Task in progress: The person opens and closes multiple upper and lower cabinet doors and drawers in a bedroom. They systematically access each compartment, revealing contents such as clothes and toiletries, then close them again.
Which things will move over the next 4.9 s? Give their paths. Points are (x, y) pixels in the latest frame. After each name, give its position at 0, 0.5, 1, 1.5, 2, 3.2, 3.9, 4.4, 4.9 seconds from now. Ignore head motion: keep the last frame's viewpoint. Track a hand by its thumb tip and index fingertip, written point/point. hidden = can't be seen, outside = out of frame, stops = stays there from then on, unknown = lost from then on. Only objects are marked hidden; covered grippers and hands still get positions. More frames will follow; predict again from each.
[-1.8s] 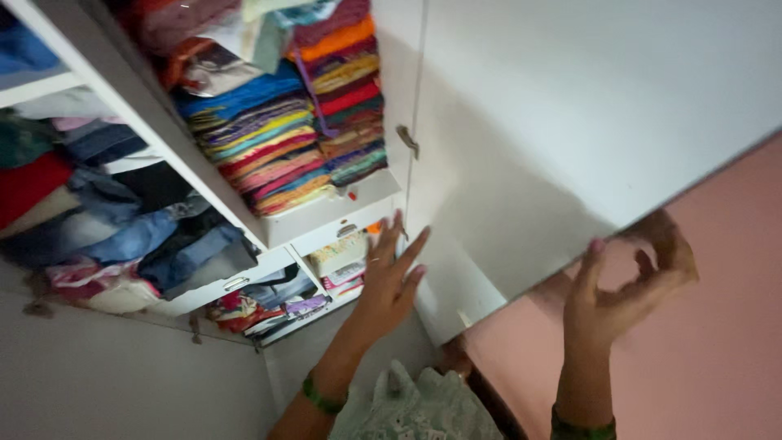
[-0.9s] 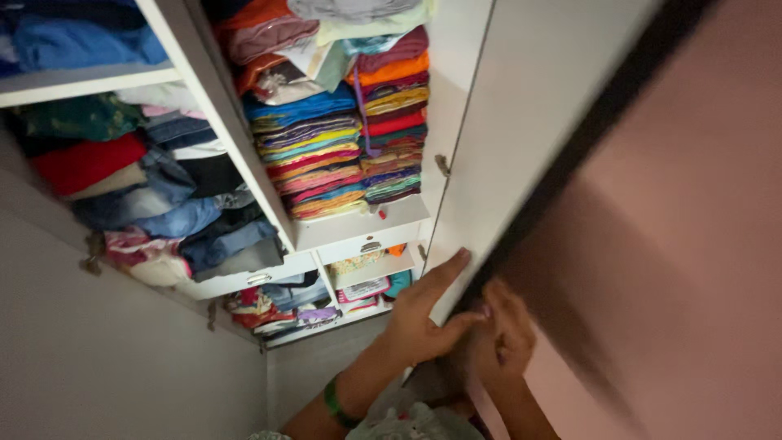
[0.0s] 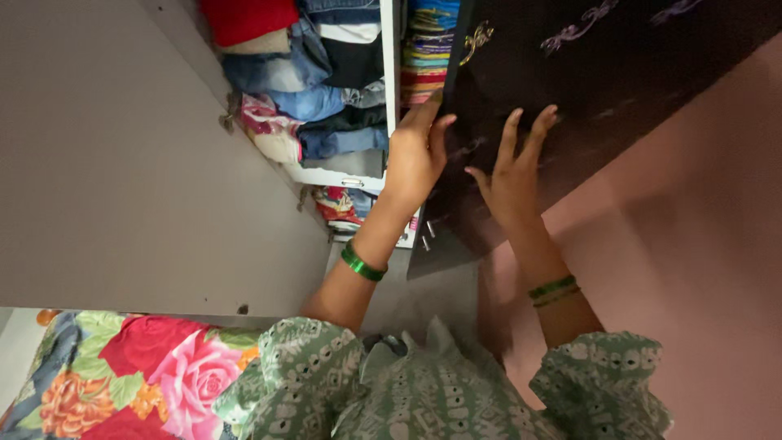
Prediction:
black patterned wardrobe door: (574, 92) (551, 101) (553, 86) (540, 97) (517, 101) (522, 92) stops
white patterned wardrobe door: (128, 177) (128, 177) (128, 177) (128, 177) (128, 177) (144, 224) (186, 205) (297, 118) (332, 105)
left hand: (443, 116)/(440, 92) (423, 66)/(421, 31) (423, 27)/outside (435, 41)/(436, 41) (422, 102)/(418, 49) (60, 290)/outside (215, 311)/(173, 300) (347, 262)/(333, 214) (382, 184)/(395, 141)
right hand: (463, 167)/(517, 106) (464, 122)/(498, 68) (515, 87)/(499, 51) (527, 81)/(505, 45) (517, 88)/(507, 49) (331, 250)/(322, 234) (333, 276)/(319, 265) (342, 234)/(345, 202) (397, 138)/(401, 128)

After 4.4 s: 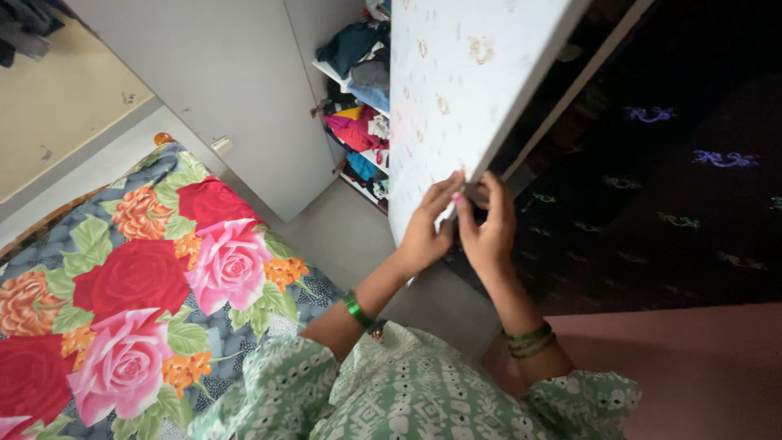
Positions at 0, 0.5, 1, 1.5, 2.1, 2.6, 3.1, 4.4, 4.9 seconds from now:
white patterned wardrobe door: (464, 86) (495, 93) (503, 87) (504, 89) (494, 100) (491, 113) (481, 116) stops
left hand: (441, 224)/(462, 176) (509, 179)/(550, 148) (512, 102)/(599, 77) (535, 80)/(614, 65) (549, 70)/(621, 57) (535, 118)/(584, 72) (371, 261)/(359, 235) (259, 211)/(254, 208) (167, 146)/(166, 144)
right hand: (457, 197)/(479, 171) (551, 147)/(561, 140) (587, 123)/(629, 106) (601, 112)/(616, 133) (604, 110)/(611, 137) (606, 108)/(615, 131) (607, 117)/(616, 141) (369, 181)/(369, 179) (294, 154)/(295, 150)

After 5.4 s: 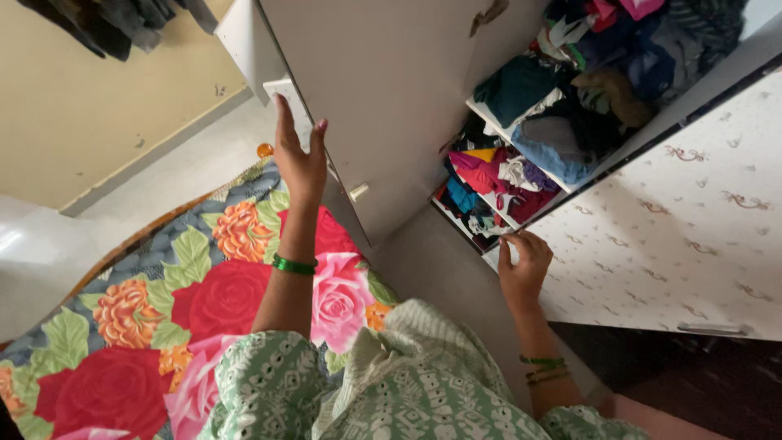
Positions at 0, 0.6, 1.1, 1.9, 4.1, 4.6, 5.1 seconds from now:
black patterned wardrobe door: (373, 92) (366, 26) (423, 22) (598, 81) (566, 153) (568, 114) (568, 114)
left hand: (322, 124)/(279, 96) (321, 76)/(298, 76) (417, 144)/(399, 146) (614, 126)/(670, 71) (597, 88)/(666, 59) (481, 184)/(511, 132) (392, 166)/(378, 110)
right hand: (501, 240)/(505, 236) (500, 215)/(503, 210) (438, 196)/(466, 165) (619, 158)/(628, 157) (683, 123)/(715, 129) (671, 141)/(698, 147) (635, 132)/(691, 121)

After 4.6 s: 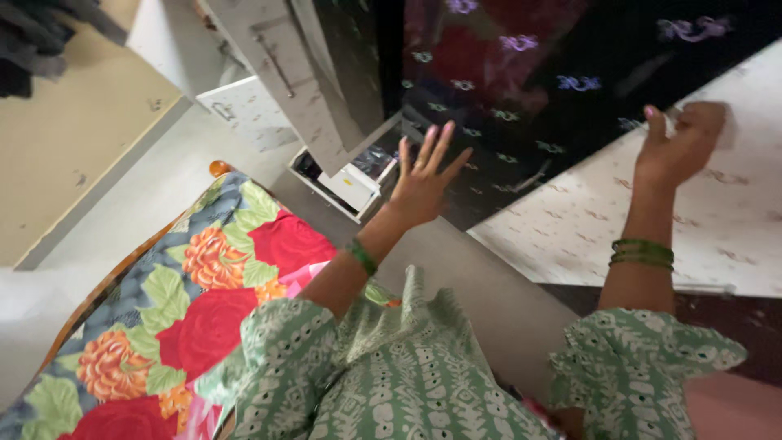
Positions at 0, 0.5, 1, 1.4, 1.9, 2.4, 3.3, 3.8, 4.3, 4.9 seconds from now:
white mirrored door: (318, 79) (318, 79) (318, 79) outside outside (318, 97) (337, 80) (305, 48) outside outside
left hand: (448, 205)/(470, 148) (348, 201)/(317, 147) (259, 93)/(213, 50) (257, 77)/(246, 64) (285, 111)/(279, 98) (305, 137)/(286, 123) (287, 111)/(277, 100) (265, 68)/(249, 50) outside outside
right hand: (644, 123)/(675, 128) (605, 124)/(665, 112) (335, 91)/(328, 78) (275, 72)/(274, 66) (294, 91)/(287, 85) (295, 99)/(289, 80) unknown

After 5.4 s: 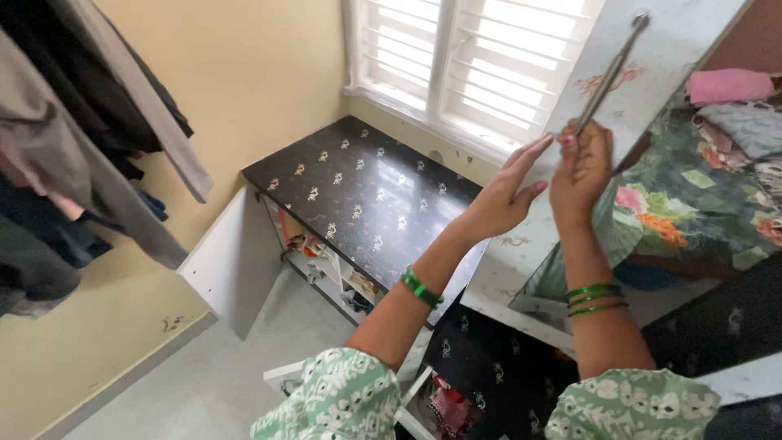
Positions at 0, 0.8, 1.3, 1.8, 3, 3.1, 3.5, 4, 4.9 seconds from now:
white mirrored door: (666, 189) (563, 274) (527, 283) (502, 289) stops
small white cabinet door: (287, 376) (287, 376) (287, 376) (287, 376) (341, 333) (340, 331) (343, 317) (351, 303) (333, 272)
left hand: (539, 187)/(550, 139) (359, 236)/(366, 220) (328, 262)/(334, 251) (301, 277)/(308, 268) (273, 377)/(283, 370) (276, 369)/(286, 360) (272, 345)/(287, 326) (289, 314)/(304, 295) (309, 259)/(324, 248)
right hand: (573, 137)/(576, 123) (569, 174)/(571, 182) unknown

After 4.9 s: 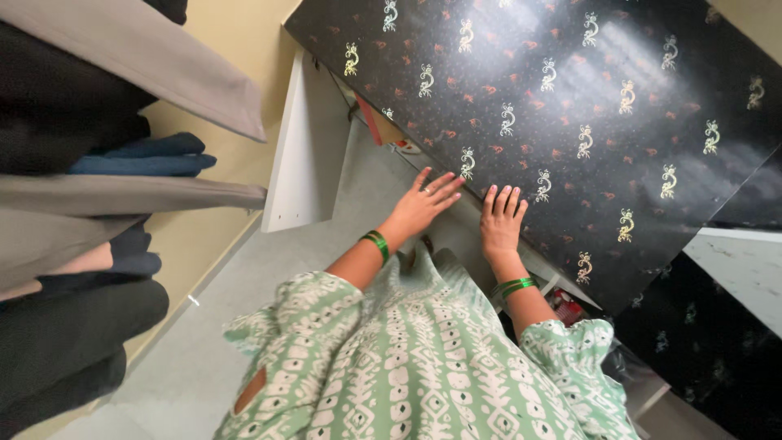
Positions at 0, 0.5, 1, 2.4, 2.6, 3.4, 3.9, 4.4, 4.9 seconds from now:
small white cabinet door: (477, 232) (512, 244) stops
small white cabinet door: (305, 147) (305, 147) (319, 141) (370, 130) (379, 129) (374, 126) (385, 137) stops
left hand: (437, 206)/(459, 191) (311, 221)/(317, 181) (284, 220)/(266, 196) (379, 196)/(401, 172) (370, 199)/(396, 173) (352, 203)/(371, 174) (375, 207)/(403, 185) (405, 212)/(438, 201) (466, 250)/(507, 270)
right hand: (491, 211)/(497, 187) (497, 205)/(503, 187) (485, 214)/(497, 188) (431, 213)/(418, 187) (444, 205)/(430, 177) (446, 191)/(444, 167) (444, 198)/(446, 171) (453, 234)/(464, 211) (480, 384)/(513, 379)

